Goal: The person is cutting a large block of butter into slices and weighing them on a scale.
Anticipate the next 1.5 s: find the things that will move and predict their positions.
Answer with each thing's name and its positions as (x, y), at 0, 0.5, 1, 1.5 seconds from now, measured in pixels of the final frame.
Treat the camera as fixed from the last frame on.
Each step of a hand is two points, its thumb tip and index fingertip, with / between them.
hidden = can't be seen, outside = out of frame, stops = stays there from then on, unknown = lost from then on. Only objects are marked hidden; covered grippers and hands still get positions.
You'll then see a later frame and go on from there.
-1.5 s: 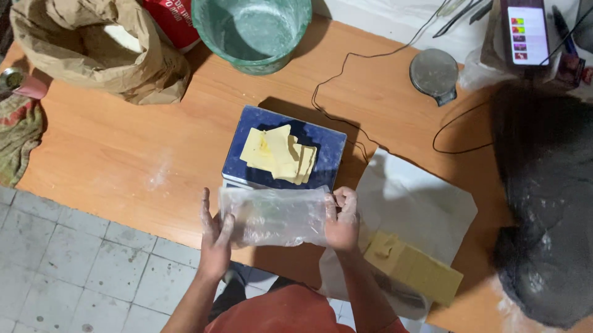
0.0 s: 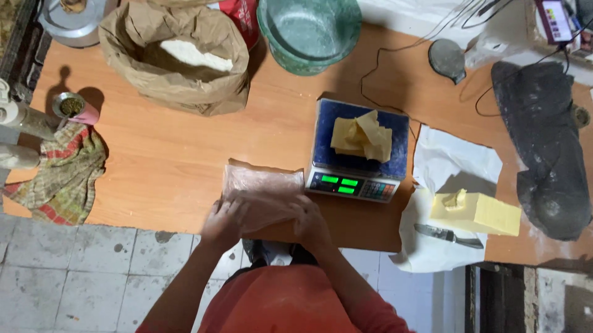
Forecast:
clear plastic bag: (263, 195) (265, 202) (277, 208) (302, 217)
left hand: (241, 223)/(246, 200) (251, 234)/(247, 197) (295, 231)/(287, 205) (363, 203)/(363, 173)
right hand: (298, 217)/(294, 200) (303, 228)/(304, 209) (458, 272)/(464, 260) (449, 254)/(454, 245)

